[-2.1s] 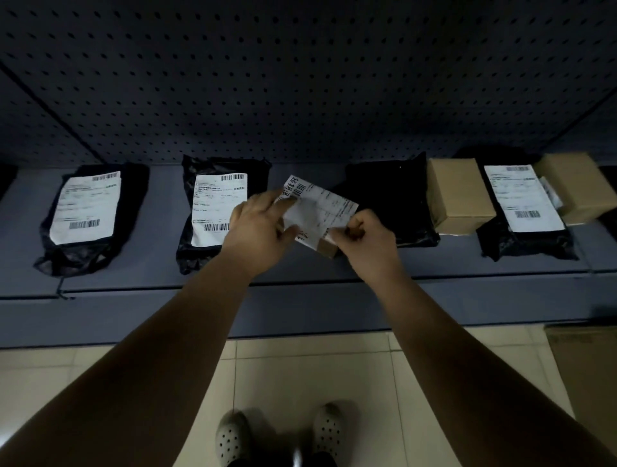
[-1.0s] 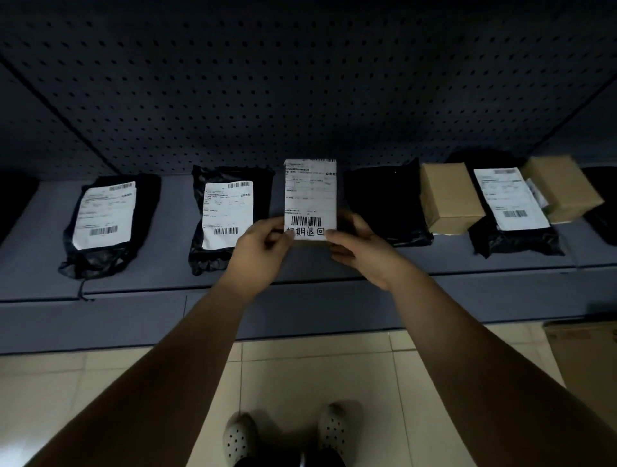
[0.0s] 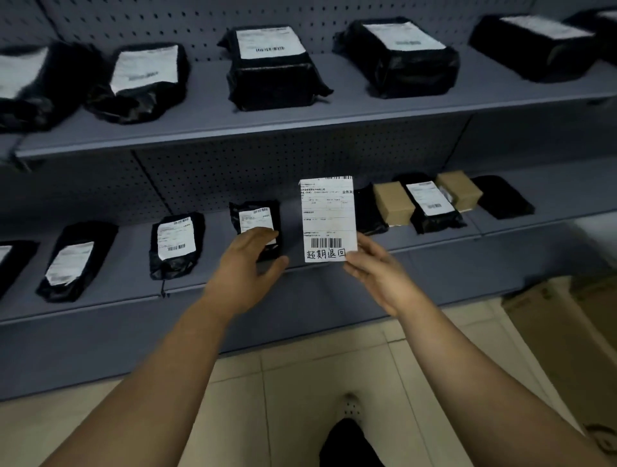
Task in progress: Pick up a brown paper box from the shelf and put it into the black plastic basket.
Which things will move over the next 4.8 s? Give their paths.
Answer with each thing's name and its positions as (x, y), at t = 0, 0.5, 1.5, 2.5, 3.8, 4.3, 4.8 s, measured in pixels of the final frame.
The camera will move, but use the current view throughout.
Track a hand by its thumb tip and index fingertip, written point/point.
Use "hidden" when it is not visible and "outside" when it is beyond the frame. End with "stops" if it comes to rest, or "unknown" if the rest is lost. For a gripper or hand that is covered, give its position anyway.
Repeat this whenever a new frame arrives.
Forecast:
small brown box with white label: (328, 219) (433, 221) outside outside outside outside outside
left hand: (283, 258)/(275, 231) (317, 262)/(313, 210) outside outside outside outside outside
right hand: (346, 259)/(342, 236) (438, 296)/(434, 250) outside outside outside outside outside

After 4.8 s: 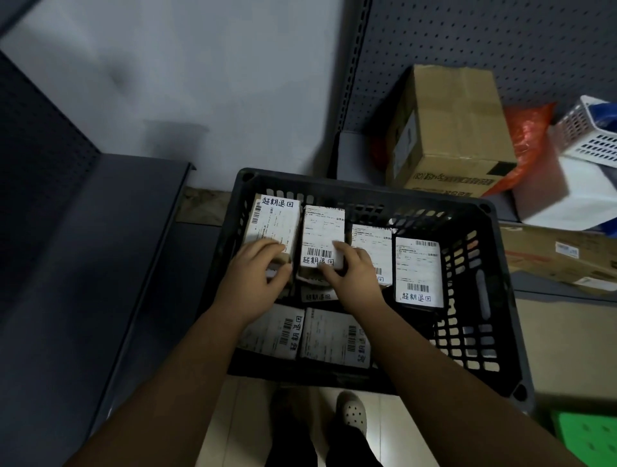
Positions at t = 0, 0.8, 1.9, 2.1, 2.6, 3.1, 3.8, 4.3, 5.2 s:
small brown box with white label: (323, 239) outside hidden hidden hidden hidden hidden hidden hidden
left hand: (286, 264)/(283, 247) outside unknown
right hand: (322, 262)/(334, 240) outside unknown

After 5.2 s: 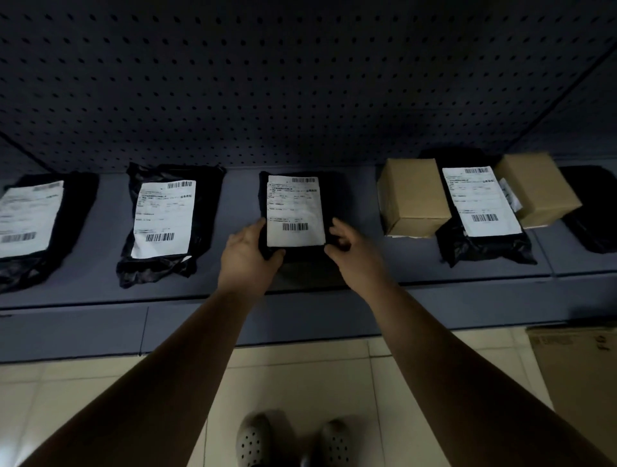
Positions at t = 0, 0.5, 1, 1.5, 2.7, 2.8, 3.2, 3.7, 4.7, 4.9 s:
wider brown box with white label: (414, 196) (414, 196) (415, 198) (414, 198) (400, 210) (401, 206) (431, 209) (609, 257) hidden hidden
left hand: (279, 250)/(265, 218) (380, 236)/(370, 203) (402, 232)/(387, 214) (401, 231)/(385, 199) (385, 239)/(380, 218) (382, 239)/(380, 218) (401, 261)/(388, 223) (511, 372)/(467, 285) unknown
right hand: (326, 244)/(333, 217) (443, 222)/(443, 205) (438, 222)/(436, 203) (445, 200)/(437, 201) (420, 225)/(412, 219) (418, 229)/(415, 219) (450, 244)/(438, 223) outside/(614, 296) unknown

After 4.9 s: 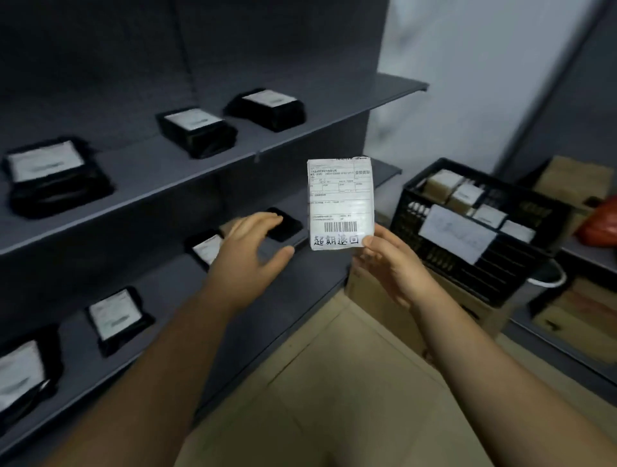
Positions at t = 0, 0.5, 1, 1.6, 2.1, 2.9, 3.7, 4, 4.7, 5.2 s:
wider brown box with white label: (340, 203) (478, 184) (519, 169) (545, 191) (511, 208) (496, 212) (502, 207) (502, 207) hidden hidden
left hand: (290, 247)/(282, 222) (442, 197)/(435, 177) (475, 162)/(477, 147) (508, 170)/(509, 160) (495, 186)/(493, 180) (478, 195)/(477, 190) (476, 156)/(465, 149) (412, 164)/(392, 157) (236, 277)/(213, 270) (228, 259)/(215, 255)
right hand: (361, 243)/(352, 224) (503, 211)/(492, 199) (526, 176)/(520, 175) (553, 192)/(546, 193) (522, 209)/(518, 208) (506, 209)/(502, 213) (489, 168)/(490, 158) (429, 160)/(420, 148) (265, 259)/(253, 242) (248, 244)/(246, 235)

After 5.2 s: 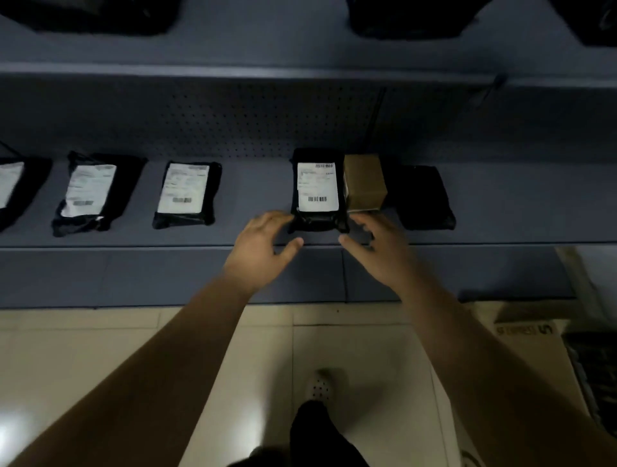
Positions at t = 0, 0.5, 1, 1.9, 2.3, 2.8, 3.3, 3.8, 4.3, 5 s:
brown box with label and side sticker: (364, 181) (364, 181) (364, 181) (364, 181) (364, 181) (361, 182) (355, 185) (355, 191) (364, 194) (352, 193)
thick black mailer parcel: (317, 191) (318, 192) (314, 195) (300, 187) (284, 190) stops
left hand: (298, 239)/(290, 217) (306, 221)/(294, 202) (300, 224)/(296, 206) (285, 224)/(277, 203) (274, 217)/(266, 200) (335, 204)/(329, 185) (343, 203)/(343, 192) (348, 211)/(345, 193) (352, 209)/(346, 198) (350, 204)/(350, 188)
right hand: (341, 235)/(351, 214) (325, 215)/(341, 197) (316, 228)/(323, 213) (307, 225)/(311, 210) (293, 212)/(305, 197) (365, 197)/(373, 178) (370, 202)/(369, 192) (368, 194)/(374, 189) (381, 199)/(384, 196) (387, 198)/(396, 193)

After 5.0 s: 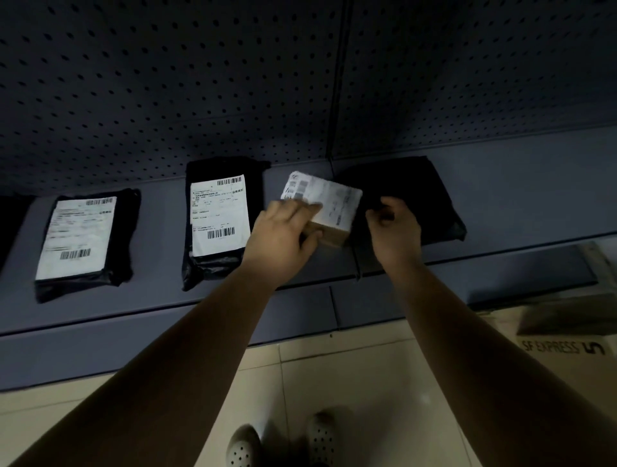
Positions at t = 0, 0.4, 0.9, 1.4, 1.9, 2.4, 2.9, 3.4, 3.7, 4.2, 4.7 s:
brown box with label and side sticker: (321, 207) (326, 218) (321, 211) (319, 206) (309, 208) (336, 256) hidden hidden hidden hidden hidden
left hand: (317, 229)/(314, 204) (311, 221)/(298, 207) (303, 251)/(308, 222) (297, 251)/(296, 214) (275, 267)/(268, 217) (201, 391)/(189, 303) unknown
right hand: (370, 211)/(381, 200) (354, 216)/(356, 206) (330, 253)/(336, 206) (330, 255)/(340, 203) (325, 261)/(332, 215) (355, 414)/(361, 281) unknown

